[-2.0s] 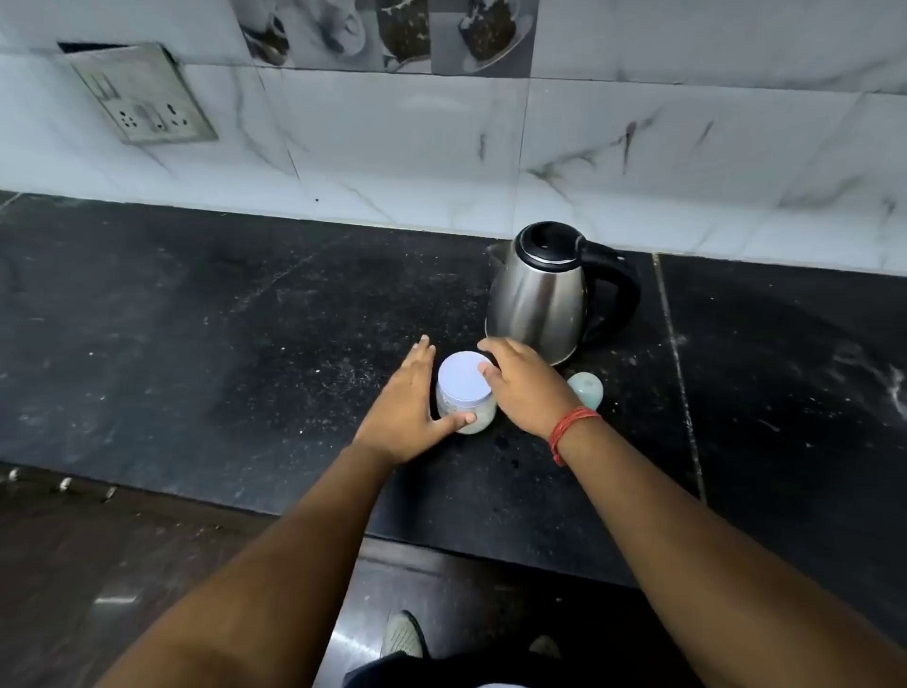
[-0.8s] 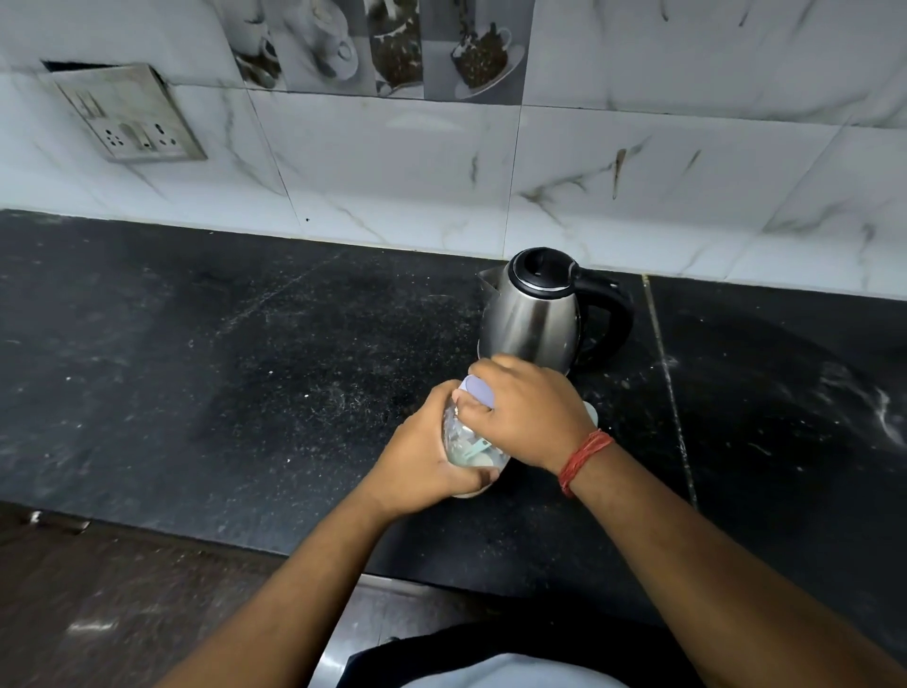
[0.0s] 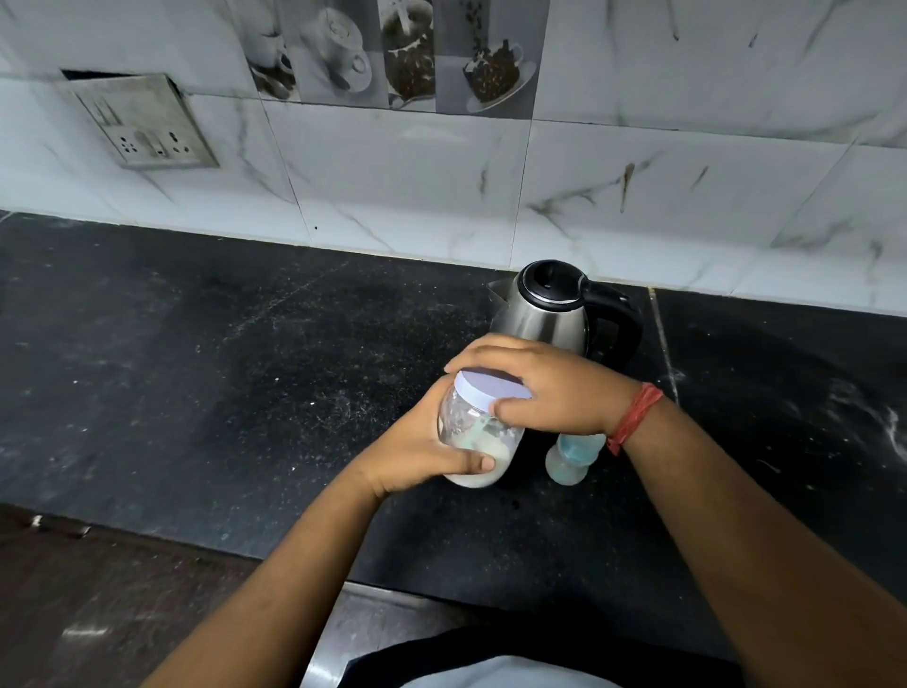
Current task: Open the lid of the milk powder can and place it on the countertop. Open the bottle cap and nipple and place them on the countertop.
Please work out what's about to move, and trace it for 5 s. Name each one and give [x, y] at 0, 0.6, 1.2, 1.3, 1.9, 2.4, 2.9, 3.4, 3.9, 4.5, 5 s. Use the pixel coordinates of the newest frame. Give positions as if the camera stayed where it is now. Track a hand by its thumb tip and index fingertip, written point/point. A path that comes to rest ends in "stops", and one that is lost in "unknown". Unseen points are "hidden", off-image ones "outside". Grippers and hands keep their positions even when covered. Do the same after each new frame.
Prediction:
clear milk powder jar: [479, 440] [476, 432] [474, 437] [474, 438] [467, 428] [414, 413] [427, 425] stops
lavender jar lid: [492, 389] [489, 383] [488, 387] [488, 390] [494, 356] [486, 409] [482, 447] [493, 443] stops
pale green measuring scoop: [472, 434] [465, 429] [463, 436] [463, 436] [467, 421] [414, 403] [429, 417] stops
clear baby bottle: [567, 465] [567, 465] [567, 465] [567, 465] [567, 465] [567, 465] [567, 465] [569, 464] [572, 463] [569, 467] [543, 474]
clear dome bottle cap: [585, 441] [585, 441] [585, 441] [585, 441] [585, 441] [585, 441] [585, 441] [588, 437] [590, 433] [619, 434] [652, 420]
left hand: [490, 464]/[479, 381] [487, 462]/[472, 375] [487, 469]/[471, 379] [487, 470]/[470, 380] [476, 468]/[462, 381] [439, 450]/[407, 378] [435, 469]/[417, 396] [443, 399]/[410, 329] [541, 450]/[537, 378] [574, 480]/[561, 418] [566, 476]/[555, 446]
right hand: [497, 409]/[447, 371] [475, 400]/[465, 341] [467, 413]/[478, 342] [476, 419]/[474, 345] [472, 378]/[474, 317] [473, 423]/[504, 403] [472, 477]/[497, 445] [522, 412]/[532, 384] [563, 449]/[578, 418] [574, 415]/[584, 439] [616, 395]/[616, 407]

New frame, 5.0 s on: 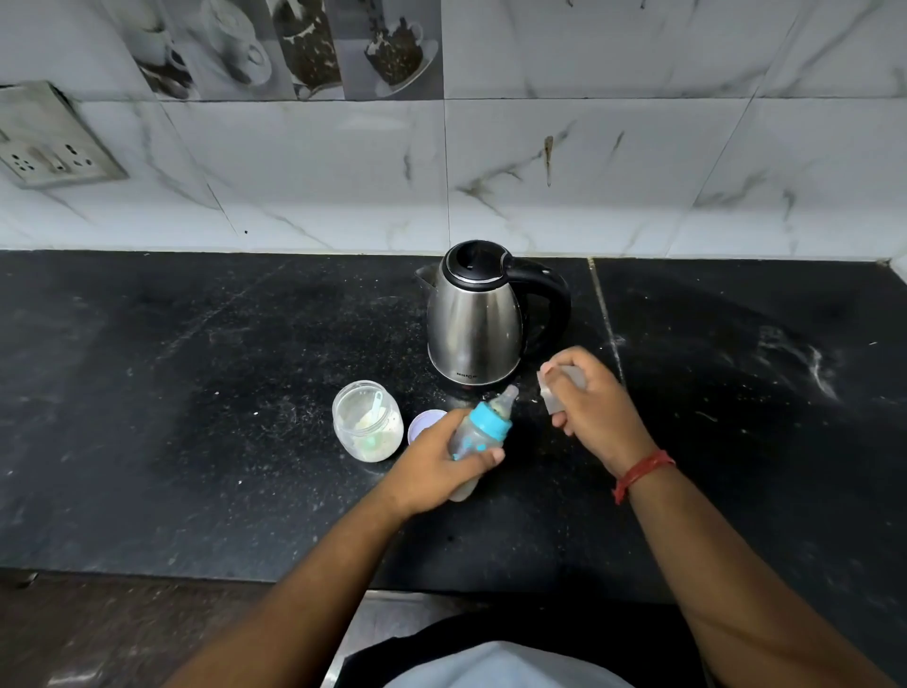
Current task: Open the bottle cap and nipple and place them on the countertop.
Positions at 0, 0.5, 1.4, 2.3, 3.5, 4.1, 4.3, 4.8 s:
clear baby bottle: [471, 454] [450, 446] [491, 424] [478, 410] [468, 438] [468, 440] [467, 438] [474, 429]
clear dome bottle cap: [561, 387] [557, 443] [565, 442] stops
bottle nipple with blue ring: [493, 416] [461, 403] [510, 384] [489, 353] [477, 381] [481, 385] [478, 384] [501, 359]
left hand: [502, 452]/[493, 425] [476, 442]/[460, 403] [518, 436]/[519, 388] [504, 424]/[502, 404] [502, 447]/[500, 412] stops
right hand: [542, 367]/[545, 378] [547, 449]/[555, 419] [472, 391]/[471, 386] [476, 365]/[489, 329] [475, 392]/[478, 335] [473, 403]/[474, 351] [490, 402]/[479, 345] [498, 372]/[490, 343]

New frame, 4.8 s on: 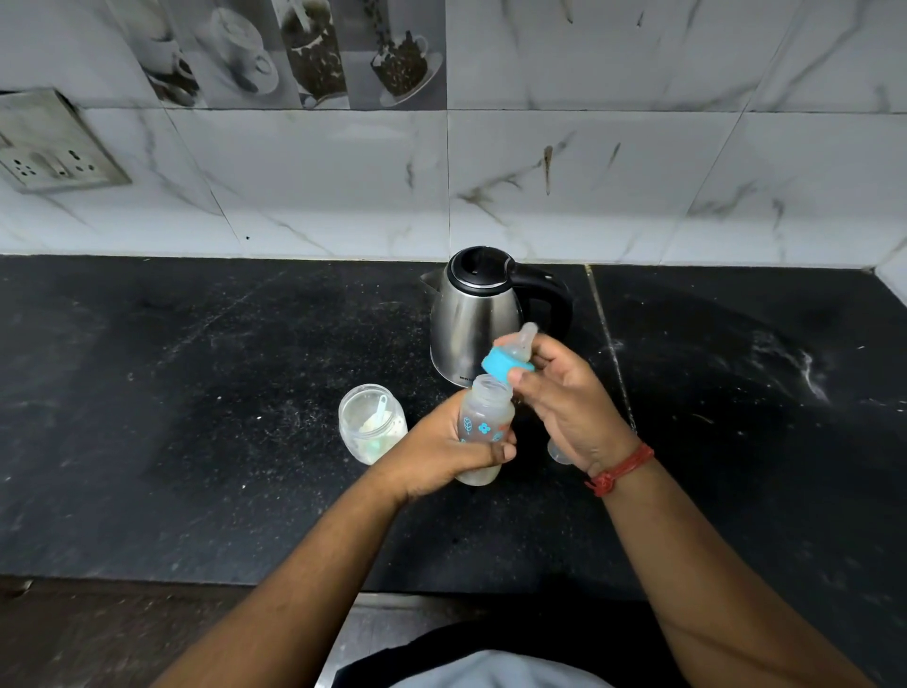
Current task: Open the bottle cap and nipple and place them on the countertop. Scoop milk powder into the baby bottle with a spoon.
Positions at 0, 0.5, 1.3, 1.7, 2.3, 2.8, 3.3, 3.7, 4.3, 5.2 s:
clear milk powder jar: [373, 423] [373, 423] [373, 423] [373, 423] [373, 423] [373, 423] [374, 424] [392, 413] [430, 407] [438, 404]
pale green measuring scoop: [378, 416] [378, 416] [378, 416] [378, 416] [378, 416] [378, 416] [380, 414] [401, 407] [445, 405] [451, 410]
clear baby bottle: [483, 430] [497, 403] [526, 430] [517, 431] stops
bottle nipple with blue ring: [510, 360] [598, 371] [616, 447] stops
left hand: [510, 450]/[507, 417] [523, 418]/[503, 378] [537, 452]/[528, 419] [534, 454]/[498, 388] [411, 394]/[378, 335] [376, 446]/[340, 385] [392, 453]/[371, 392] [413, 442]/[392, 374] [460, 441]/[439, 367] [469, 440]/[439, 369]
right hand: [507, 374]/[498, 345] [583, 382]/[597, 356] [607, 461]/[614, 432] [628, 432]/[639, 388] [479, 391]/[472, 351] [413, 434]/[398, 394] [419, 432]/[392, 408] [411, 402]/[397, 389] [450, 404]/[449, 391] [451, 411]/[442, 407]

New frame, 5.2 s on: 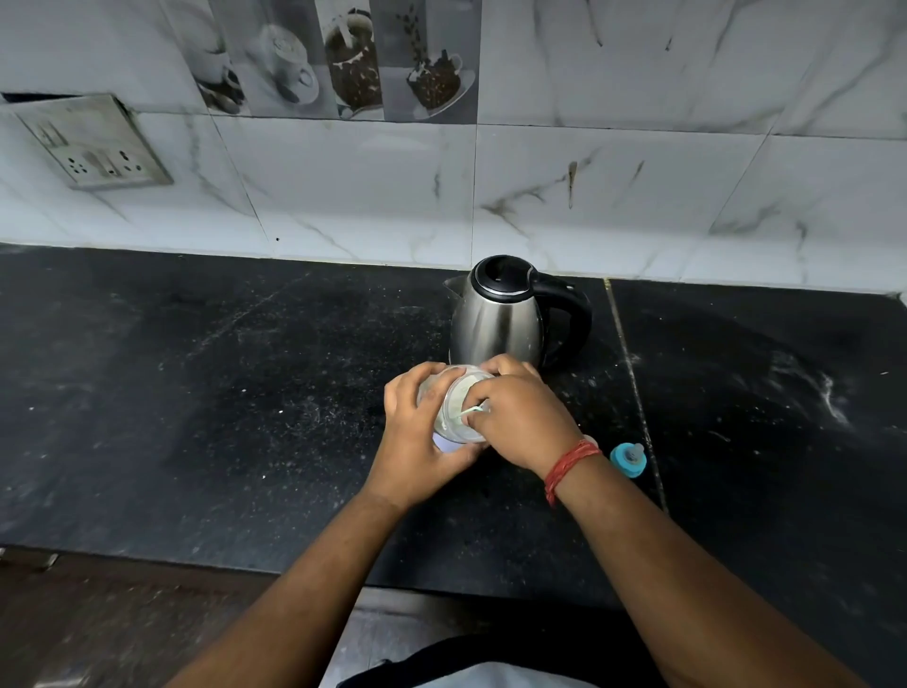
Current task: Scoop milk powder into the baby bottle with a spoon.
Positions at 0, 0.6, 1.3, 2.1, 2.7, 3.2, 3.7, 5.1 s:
clear milk powder jar: [458, 404] [423, 406] [397, 404] [387, 404] [381, 413] stops
pale green measuring scoop: [469, 411] [433, 402] [408, 410] [406, 394] [427, 378] [499, 352] [589, 372] [513, 373]
clear baby bottle: [533, 437] [533, 437] [533, 437] [533, 437] [533, 437] [533, 437] [533, 437] [486, 384]
left hand: [486, 442]/[460, 371] [446, 434]/[413, 366] [420, 432]/[387, 364] [409, 427]/[376, 370] [398, 433]/[373, 383] [439, 390]/[415, 341] [552, 454]/[528, 399] [509, 398]/[499, 358]
right hand: [470, 412]/[462, 408] [454, 396]/[455, 401] [411, 409]/[415, 413] [424, 394]/[423, 401] [449, 384]/[447, 386] [524, 365]/[520, 363] [614, 385]/[611, 384] [536, 377]/[535, 385]

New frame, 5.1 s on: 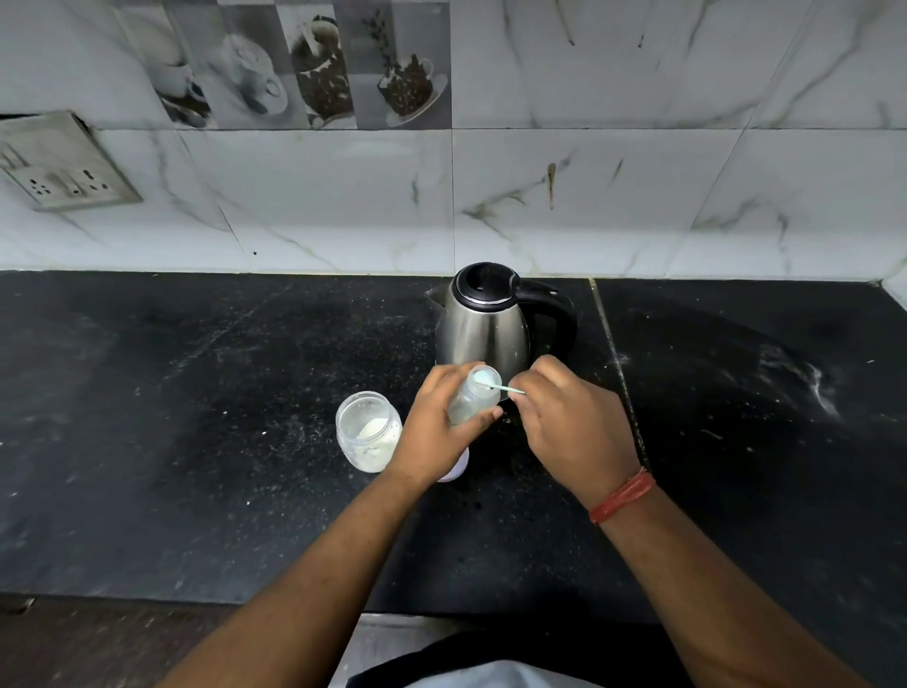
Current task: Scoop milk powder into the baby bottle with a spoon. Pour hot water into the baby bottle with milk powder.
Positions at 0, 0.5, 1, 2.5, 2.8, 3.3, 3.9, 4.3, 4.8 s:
pale green measuring scoop: [499, 386] [507, 386] [550, 386] [375, 417] [366, 424] [377, 422] stops
clear baby bottle: [472, 397] [476, 402] [503, 428] [508, 449] [508, 449] [508, 449] [508, 449] [519, 446] [498, 426]
left hand: [496, 411]/[484, 369] [501, 416]/[488, 374] [522, 440]/[513, 405] [371, 454]/[328, 386] [367, 452]/[334, 384] [384, 407]/[369, 354] [517, 468]/[497, 401] [533, 468]/[526, 423] [512, 437]/[503, 400]
right hand: [522, 389]/[521, 398] [530, 389]/[527, 393] [587, 390]/[574, 391] [386, 403]/[378, 406] [366, 409]/[365, 410] [455, 359]/[449, 354] [565, 346]/[582, 314] [557, 334]/[560, 306] [544, 359]/[540, 341]

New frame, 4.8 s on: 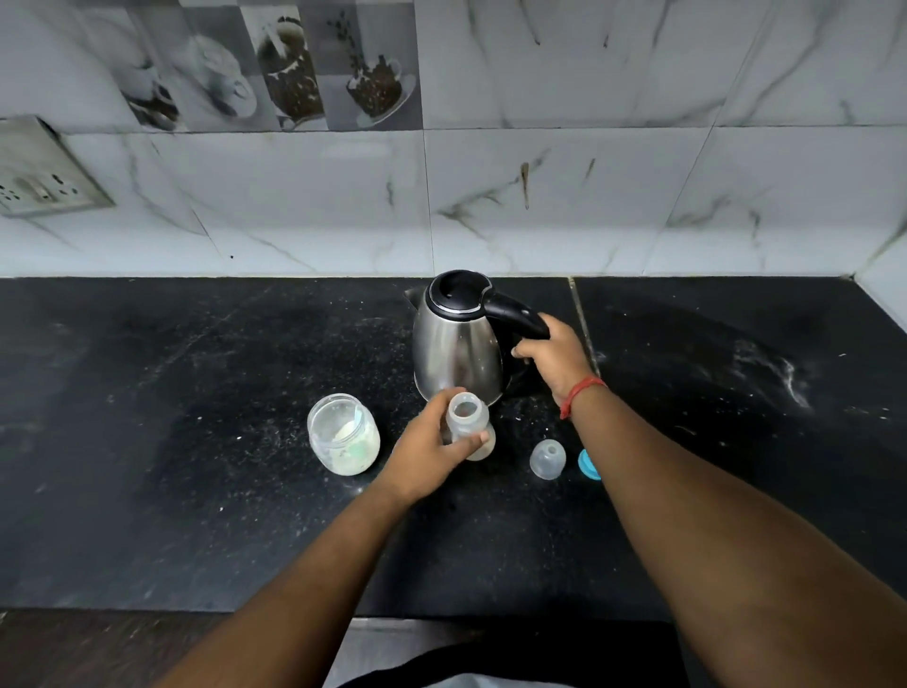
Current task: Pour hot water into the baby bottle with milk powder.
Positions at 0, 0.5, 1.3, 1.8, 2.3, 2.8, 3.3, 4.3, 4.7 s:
clear baby bottle: [469, 426] [398, 360] [361, 346] [357, 372] [356, 383] [355, 377] [359, 370] [377, 338] [378, 338]
steel electric kettle: [459, 340] [471, 336] [495, 354] [494, 384] [494, 382] [494, 359] [498, 346] [507, 309] [501, 318]
left hand: [483, 436]/[474, 400] [416, 365]/[402, 331] [391, 348]/[370, 306] [383, 379]/[370, 333] [384, 389]/[373, 346] [386, 381]/[371, 339] [389, 374]/[376, 331] [404, 343]/[391, 304] [403, 339]/[390, 300]
right hand: [516, 357]/[512, 339] [530, 357]/[533, 335] [578, 333]/[582, 304] [565, 326]/[563, 296] [560, 301]/[551, 285] [553, 268]/[539, 252] [550, 251]/[534, 230] [550, 210]/[536, 194] [565, 251]/[564, 231]

